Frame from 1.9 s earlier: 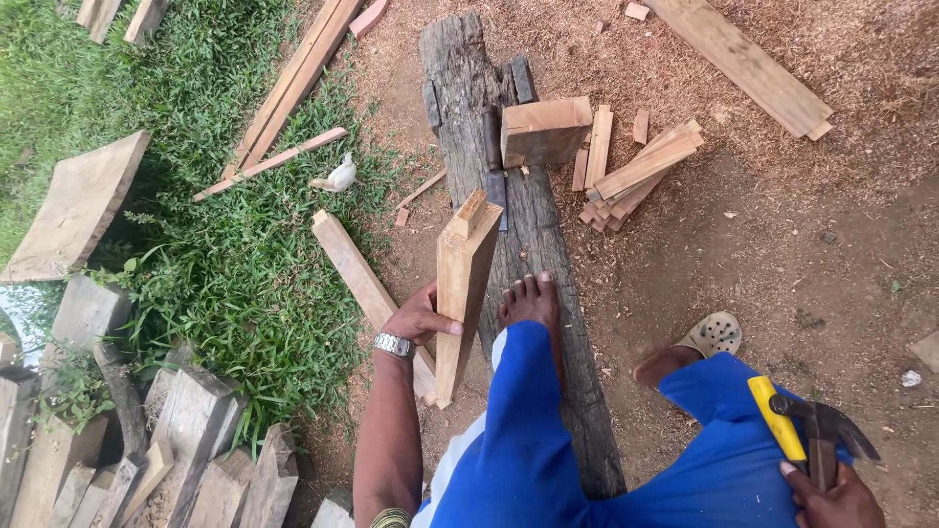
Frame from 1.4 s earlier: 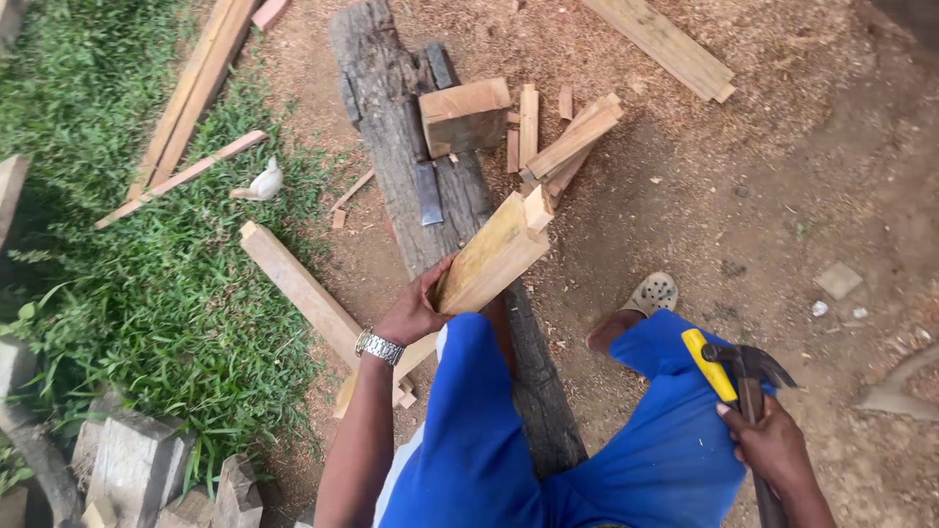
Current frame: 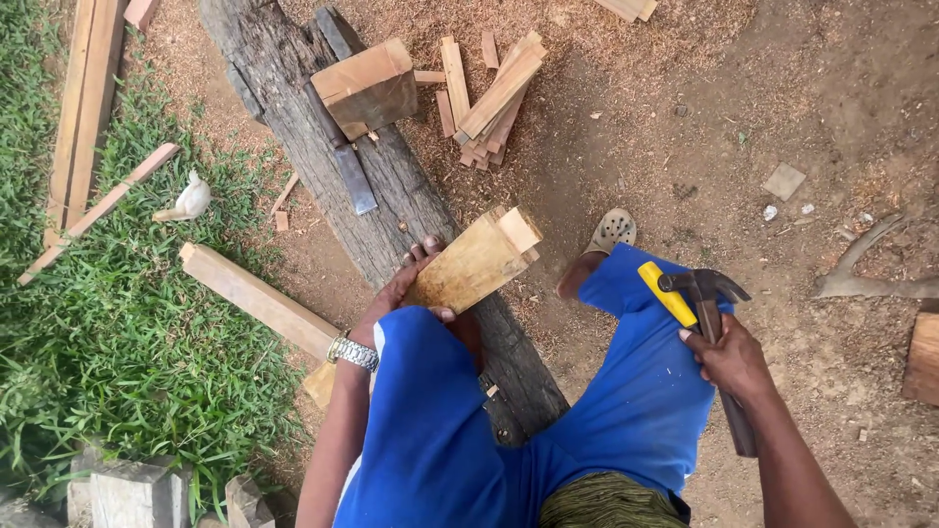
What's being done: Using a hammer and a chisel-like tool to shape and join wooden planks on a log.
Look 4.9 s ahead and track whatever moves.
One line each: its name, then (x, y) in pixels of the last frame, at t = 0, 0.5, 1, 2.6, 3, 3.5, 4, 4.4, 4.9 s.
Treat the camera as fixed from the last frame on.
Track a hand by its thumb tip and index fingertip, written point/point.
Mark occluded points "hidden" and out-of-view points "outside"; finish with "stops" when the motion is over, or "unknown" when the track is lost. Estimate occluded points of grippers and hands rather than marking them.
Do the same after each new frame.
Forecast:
long pale wooden plank with tenon ends: (448, 286) (445, 294) (434, 292) hidden outside (33, 440) (170, 424) (315, 417) (424, 341)
claw hammer with wooden handle: (714, 334) (712, 330) (718, 326) (711, 298) (704, 292) (693, 276) (695, 287) (675, 285) (677, 291)
yellow-handled chisel: (671, 296) (668, 295) (671, 288) (670, 272) (667, 268) (655, 259) (654, 256) (631, 252) (631, 258)
left hand: (446, 321)/(437, 262) (450, 326)/(438, 258) (441, 297)/(415, 256) unknown
right hand: (680, 334)/(704, 339) (679, 332)/(701, 333) (682, 328)/(705, 329) (681, 311)/(702, 316) (676, 309)/(696, 314) (666, 297)/(687, 303) (662, 295)/(679, 294) (643, 292)/(659, 288) (643, 296)/(660, 292)

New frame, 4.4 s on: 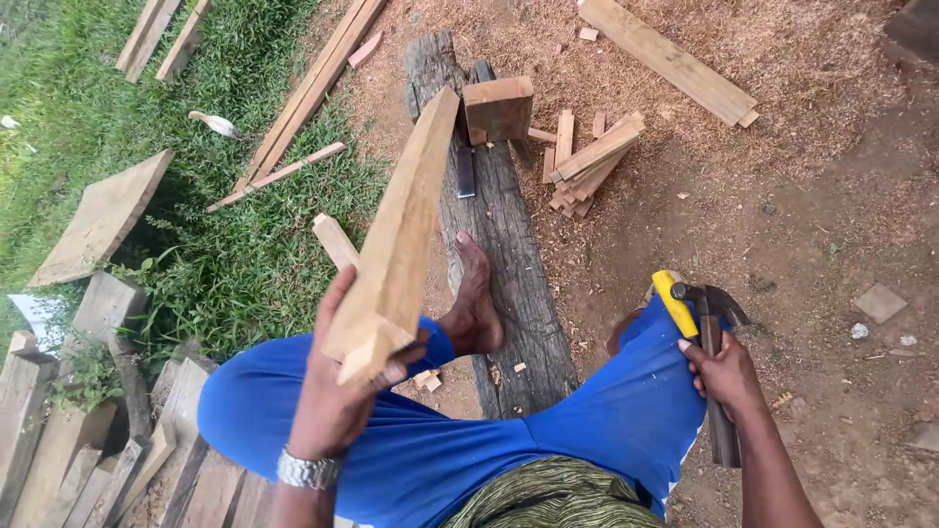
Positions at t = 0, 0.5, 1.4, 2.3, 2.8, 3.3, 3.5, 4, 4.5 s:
long pale wooden plank with tenon ends: (403, 235) (473, 278) (484, 284) (442, 219) (389, 219) (346, 219) (330, 219) (310, 263) (332, 272)
claw hammer with wooden handle: (713, 349) (714, 355) (582, 368) (605, 352) (730, 365) (725, 387) (706, 392) (647, 349) (616, 321)
yellow-handled chisel: (678, 307) (676, 313) (539, 326) (563, 306) (713, 304) (713, 326) (696, 332) (637, 294) (596, 273)
left hand: (407, 371)/(356, 271) (498, 450)/(478, 363) (512, 355)/(531, 368) (459, 238)/(458, 227) unknown
right hand: (680, 345)/(697, 349) (678, 350)/(697, 354) (545, 382)/(562, 355) (569, 360)/(579, 338) (692, 353)/(708, 349) (692, 371)/(709, 376) (676, 378)/(693, 380) (618, 335)/(636, 339) (587, 314)/(605, 314)

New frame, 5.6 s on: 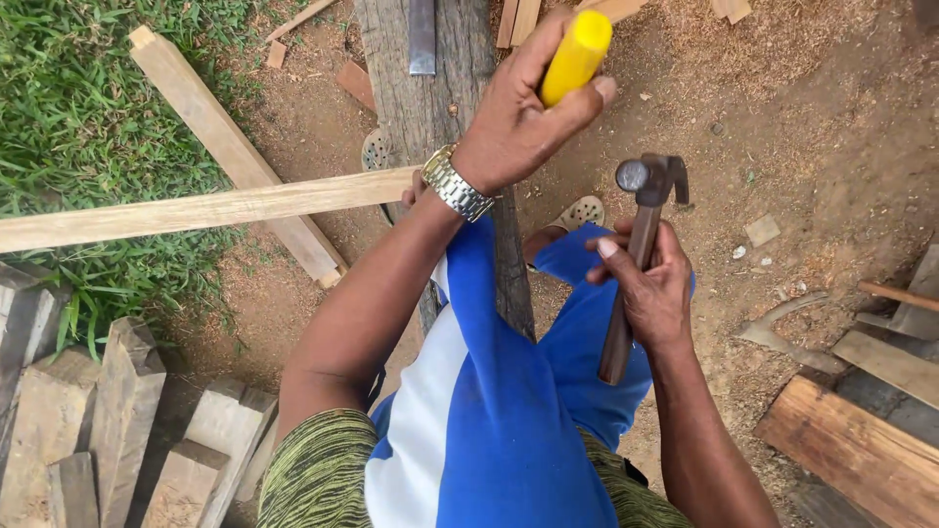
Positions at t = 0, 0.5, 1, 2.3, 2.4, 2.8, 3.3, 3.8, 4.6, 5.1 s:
claw hammer with wooden handle: (641, 246) (642, 279) (639, 273) (650, 250) (664, 234) (764, 178) (630, 184) (655, 197) (767, 193) (627, 187)
yellow-handled chisel: (572, 66) (577, 114) (580, 116) (566, 105) (570, 109) (565, 117) (554, 128) (559, 125) (563, 124) (549, 116)
left hand: (606, 85)/(594, 60) (623, 130)/(580, 120) (624, 134)/(580, 128) (611, 125)/(579, 118) (612, 125)/(582, 117) (604, 132)/(576, 120) (592, 158)/(581, 128) (591, 150)/(575, 120) (600, 139)/(577, 129) (587, 151)/(583, 124)
right hand: (605, 242)/(619, 222) (605, 279)/(619, 259) (601, 278)/(616, 253) (617, 264)/(638, 235) (629, 258)/(653, 223) (677, 226)/(737, 155) (613, 239)/(648, 163) (623, 249)/(671, 179) (660, 242)/(740, 179) (605, 241)/(640, 173)

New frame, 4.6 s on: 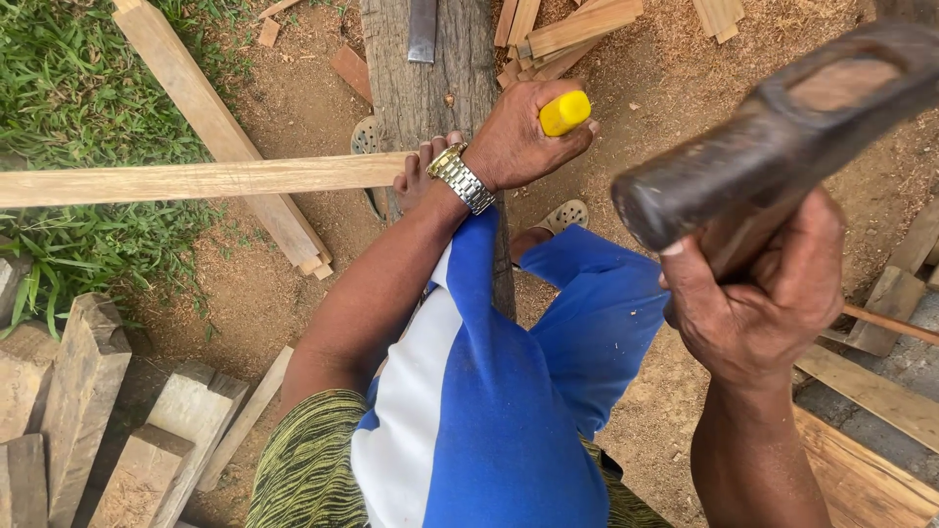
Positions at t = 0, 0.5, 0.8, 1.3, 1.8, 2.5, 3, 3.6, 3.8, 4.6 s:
claw hammer with wooden handle: (763, 183) (626, 176) (852, 207) (604, 160) (885, 248) (783, 210) (665, 200) (691, 206) (695, 200) (595, 170)
yellow-handled chisel: (562, 114) (550, 105) (557, 113) (555, 113) (554, 113) (557, 131) (547, 92) (553, 107) (554, 106) (540, 114)
left hand: (598, 132)/(575, 121) (585, 142)/(583, 115) (588, 134)/(569, 124) (579, 139)/(572, 116) (579, 135)/(562, 125) (581, 148)/(564, 131) (587, 115)/(553, 112) (589, 122)/(561, 113) (590, 120)/(563, 113) (576, 134)/(563, 120)
right hand: (658, 228)/(738, 169) (601, 228)/(639, 163) (757, 219)/(809, 139) (607, 224)/(630, 154) (804, 251)/(779, 233) (696, 232)/(720, 207) (625, 253)/(652, 251) (636, 255)/(661, 246) (637, 252)/(662, 245) (592, 233)/(617, 222)

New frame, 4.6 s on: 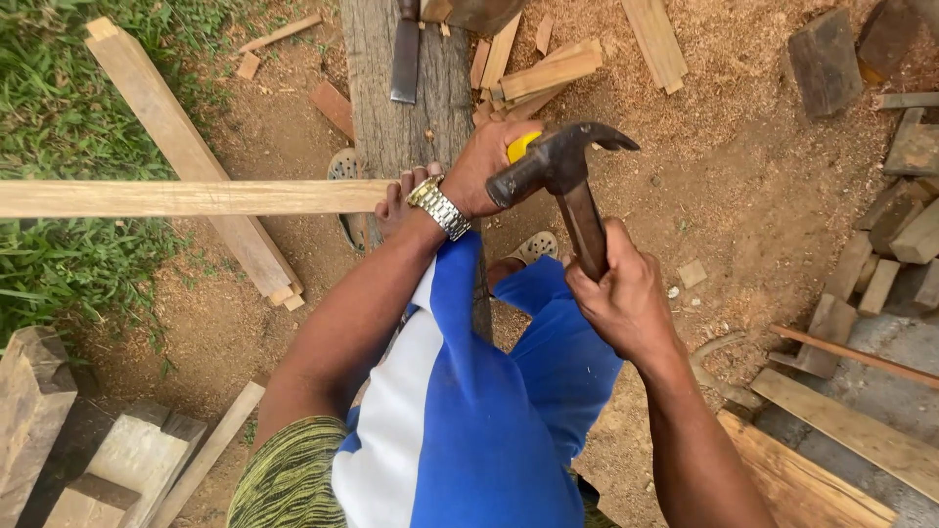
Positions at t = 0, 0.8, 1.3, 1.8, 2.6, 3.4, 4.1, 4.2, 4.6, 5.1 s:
claw hammer with wooden handle: (572, 198) (784, 196) (566, 178) (814, 260) (684, 200) (589, 214) (844, 296) (852, 310) (571, 208) (638, 210)
yellow-handled chisel: (521, 147) (524, 142) (507, 134) (519, 147) (513, 148) (503, 149) (513, 161) (513, 164) (504, 155) (502, 156)
left hand: (554, 166)/(542, 153) (558, 154)/(530, 150) (544, 167)/(537, 154) (551, 160)/(527, 152) (550, 153)/(518, 154) (540, 163)/(513, 156) (549, 169)/(518, 166) (549, 171)/(515, 167) (536, 178)/(521, 167) (545, 168)/(518, 163)
right hand: (571, 256)/(594, 246) (687, 236)/(719, 230) (572, 245)/(587, 232) (746, 228)/(748, 216) (630, 252)/(654, 245) (573, 265)/(601, 259) (765, 248)/(794, 251) (782, 246)/(826, 241) (572, 266)/(594, 251) (619, 264)/(650, 257)

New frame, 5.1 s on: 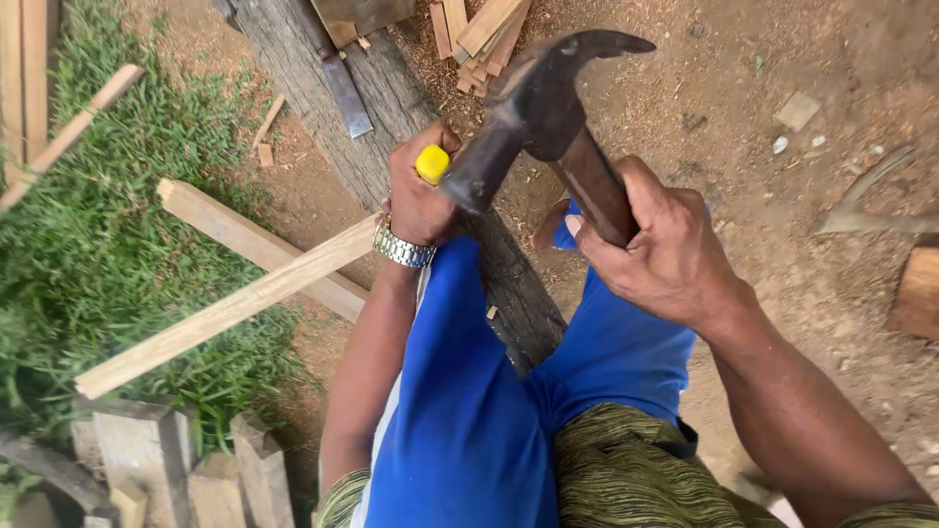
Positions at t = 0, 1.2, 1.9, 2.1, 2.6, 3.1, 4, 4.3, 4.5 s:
claw hammer with wooden handle: (569, 154) (472, 215) (660, 204) (683, 210) (692, 202) (663, 182) (668, 191) (681, 185) (623, 180)
yellow-handled chisel: (431, 166) (436, 183) (549, 108) (576, 124) (583, 132) (583, 135) (588, 148) (583, 142) (569, 149)
left hand: (479, 151)/(451, 161) (481, 176)/(465, 173) (576, 122)/(556, 110) (597, 148)/(581, 120) (603, 162)/(597, 115) (600, 167)/(595, 113) (604, 177)/(606, 135) (598, 171)/(597, 132) (590, 173)/(583, 142)
right hand: (579, 221)/(609, 197) (546, 254)/(555, 206) (642, 247)/(663, 224) (654, 253)/(667, 224) (662, 238)/(675, 209) (637, 209)/(651, 181) (644, 227)/(653, 197) (649, 213)/(662, 184) (624, 220)/(627, 195)

